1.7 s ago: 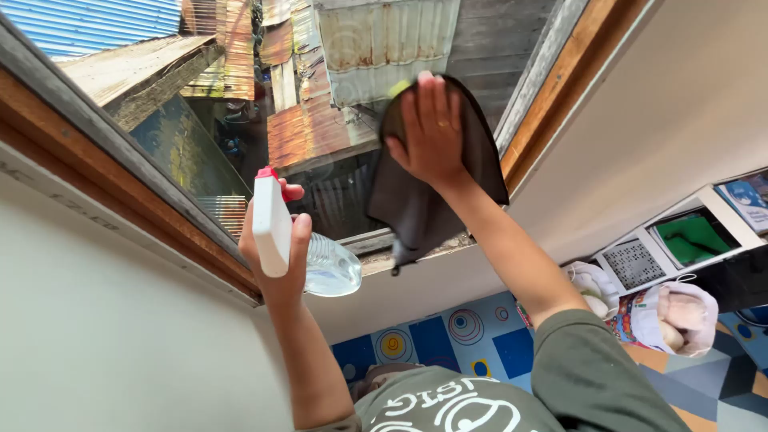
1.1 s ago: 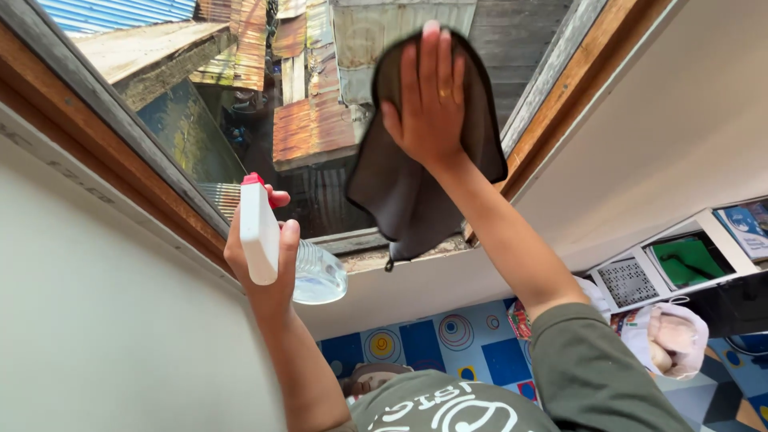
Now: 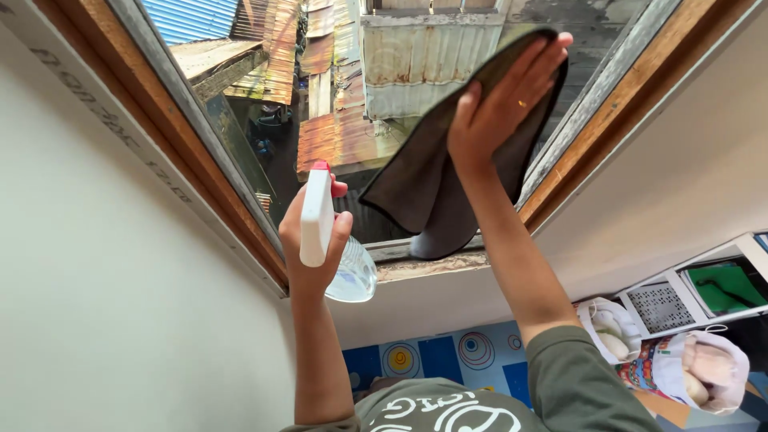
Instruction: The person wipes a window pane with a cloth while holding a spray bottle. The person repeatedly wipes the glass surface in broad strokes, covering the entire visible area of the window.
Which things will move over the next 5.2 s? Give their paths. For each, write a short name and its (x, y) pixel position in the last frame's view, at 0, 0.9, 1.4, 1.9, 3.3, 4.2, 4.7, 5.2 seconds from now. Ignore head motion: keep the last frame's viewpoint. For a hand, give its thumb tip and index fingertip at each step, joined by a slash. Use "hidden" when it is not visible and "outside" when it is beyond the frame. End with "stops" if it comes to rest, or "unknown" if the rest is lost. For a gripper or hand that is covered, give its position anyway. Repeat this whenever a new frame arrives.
clear spray bottle with white and red trigger head: (346, 256) (328, 264) (332, 250) (342, 249) (293, 274) (286, 272) (316, 258) (356, 239)
dark gray and yellow cleaning cloth: (468, 150) (481, 157) (450, 221) (461, 156) (410, 161) (401, 209) (433, 159) (507, 136)
left hand: (346, 212)/(336, 183) (337, 212)/(332, 181) (341, 200)/(333, 168) (365, 184)/(364, 163) (292, 230)/(286, 192) (284, 230)/(272, 192) (314, 212)/(301, 176) (352, 198)/(336, 162)
right hand: (477, 80)/(544, 46) (510, 85)/(587, 50) (412, 184)/(421, 153) (448, 100)/(499, 56) (373, 113)/(409, 62) (368, 172)/(377, 136) (408, 106)/(450, 60) (516, 49)/(565, 9)

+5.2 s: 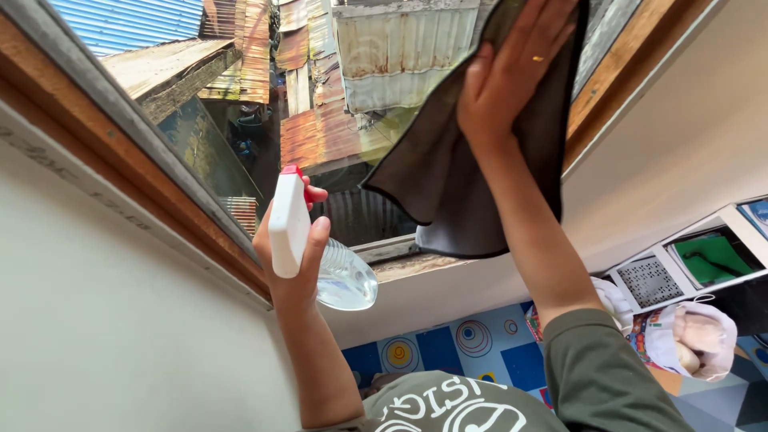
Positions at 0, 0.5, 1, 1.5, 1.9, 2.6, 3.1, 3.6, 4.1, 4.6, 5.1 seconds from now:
clear spray bottle with white and red trigger head: (331, 262) (364, 254) (389, 256) (420, 259) (414, 275) (385, 283) (344, 282) (298, 284) (280, 282) (270, 287) (252, 291)
dark gray and yellow cleaning cloth: (486, 134) (526, 129) (497, 194) (506, 190) (532, 137) (484, 119) (442, 183) (405, 132) (448, 151) (413, 206) (361, 181)
left hand: (323, 218)/(303, 179) (358, 214)/(335, 175) (386, 213)/(367, 180) (417, 216)/(395, 179) (406, 229)/(377, 190) (377, 241)/(343, 196) (335, 239)/(320, 204) (288, 237)/(270, 204) (270, 239)/(257, 207) (264, 239)/(246, 194) (243, 247)/(230, 213)
right hand: (490, 41)/outside (501, 56)/(554, 0) (483, 142)/(537, 103) (501, 125)/(546, 90) (512, 75)/(576, 24) (463, 37)/outside (397, 149)/(402, 106) (373, 57)/outside (406, 108)/(442, 52) (377, 169)/(384, 129) (319, 139)/(315, 96)

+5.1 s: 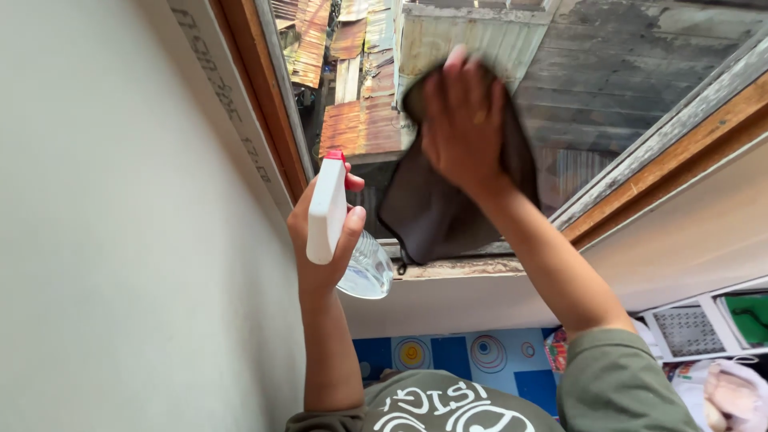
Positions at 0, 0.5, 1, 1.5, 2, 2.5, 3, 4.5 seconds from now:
clear spray bottle with white and red trigger head: (359, 251) (354, 248) (354, 248) (357, 258) (349, 260) (339, 269) (334, 278) (378, 286)
dark gray and yellow cleaning cloth: (456, 168) (444, 127) (474, 220) (468, 135) (443, 194) (411, 217) hidden (436, 139)
left hand: (360, 208)/(350, 174) (360, 207)/(346, 167) (356, 204)/(344, 167) (354, 216)/(345, 181) (343, 218)/(326, 177) (334, 225)/(319, 192) (329, 234)/(313, 197) (370, 242)/(348, 203)
right hand: (424, 120)/(430, 78) (418, 57)/outside (449, 192)/(457, 165) (454, 63)/(507, 9) (397, 161)/(418, 122) (371, 171)/(371, 134) unknown

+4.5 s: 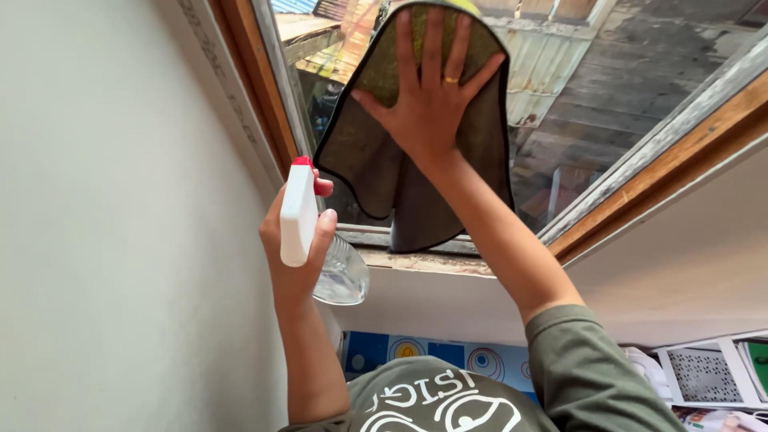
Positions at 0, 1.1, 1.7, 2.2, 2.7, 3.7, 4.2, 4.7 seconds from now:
clear spray bottle with white and red trigger head: (334, 256) (306, 247) (305, 246) (311, 245) (344, 251) (360, 267) (359, 260) (361, 241)
dark gray and yellow cleaning cloth: (420, 130) (418, 118) (425, 114) (439, 108) (455, 102) (490, 90) (476, 109) (455, 130)
left hand: (330, 212)/(316, 174) (306, 205)/(296, 171) (311, 205)/(302, 171) (312, 204)/(303, 168) (346, 208)/(332, 172) (356, 225)/(338, 194) (354, 218)/(337, 182) (358, 198)/(346, 163)
right hand: (346, 83)/(403, 15) (366, 26)/outside (381, 43)/outside (413, 0)/outside unknown

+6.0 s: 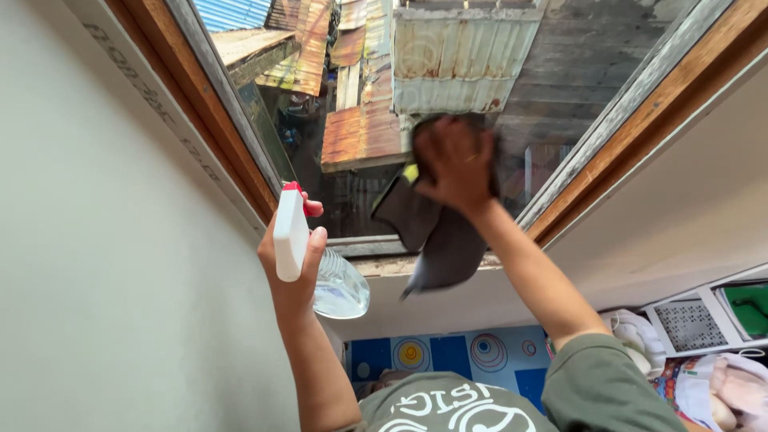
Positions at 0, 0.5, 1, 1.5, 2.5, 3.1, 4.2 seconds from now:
clear spray bottle with white and red trigger head: (325, 270) (331, 277) (320, 271) (326, 238) (355, 246) (382, 265) (438, 228)
dark gray and yellow cleaning cloth: (444, 198) (410, 229) (427, 185) (482, 179) (458, 208) (482, 180) (491, 226)
left hand: (320, 227)/(304, 195) (325, 235)/(308, 203) (318, 232)/(303, 195) (330, 201)/(318, 167) (351, 211)/(330, 171) (376, 231)/(352, 193) (461, 186)/(456, 157)
right hand: (409, 185)/(420, 132) (382, 202)/(408, 156) (421, 135)/(436, 111) (479, 140)/(527, 109) (435, 159)/(449, 124) (458, 124)/(468, 84) (484, 178)/(515, 154)

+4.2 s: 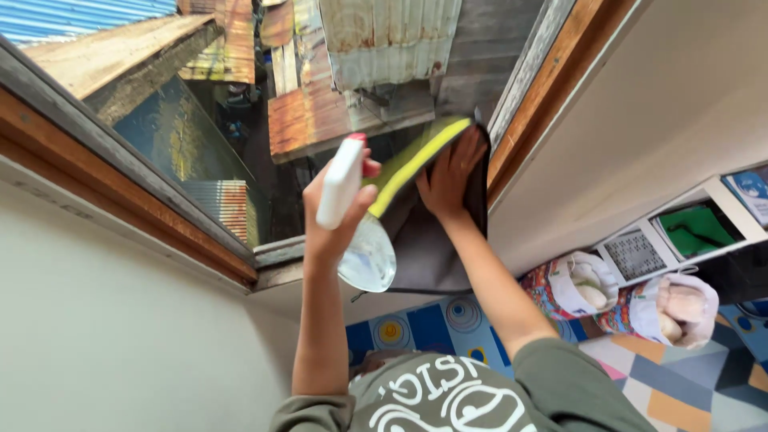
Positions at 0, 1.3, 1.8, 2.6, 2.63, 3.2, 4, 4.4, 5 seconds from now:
clear spray bottle with white and red trigger head: (361, 236) (329, 211) (326, 222) (347, 225) (349, 225) (344, 228) (348, 227) (377, 221) (370, 226)
dark gray and yellow cleaning cloth: (432, 210) (416, 186) (424, 211) (452, 170) (455, 161) (450, 195) (446, 203) (458, 132) (470, 111)
left hand: (376, 188)/(367, 155) (342, 163)/(332, 124) (335, 177)/(321, 140) (355, 183)/(344, 148) (356, 183)/(346, 147) (351, 191)/(338, 158) (356, 191)/(344, 161) (387, 185)/(380, 151) (382, 191)/(375, 156)
right hand: (418, 161)/(444, 132) (386, 146)/(427, 111) (418, 158)/(456, 125) (456, 129)/(500, 100) (464, 115)/(510, 83) (444, 163)/(481, 133) (430, 175)/(464, 143) (463, 88)/(519, 46) (463, 65)/(534, 18)

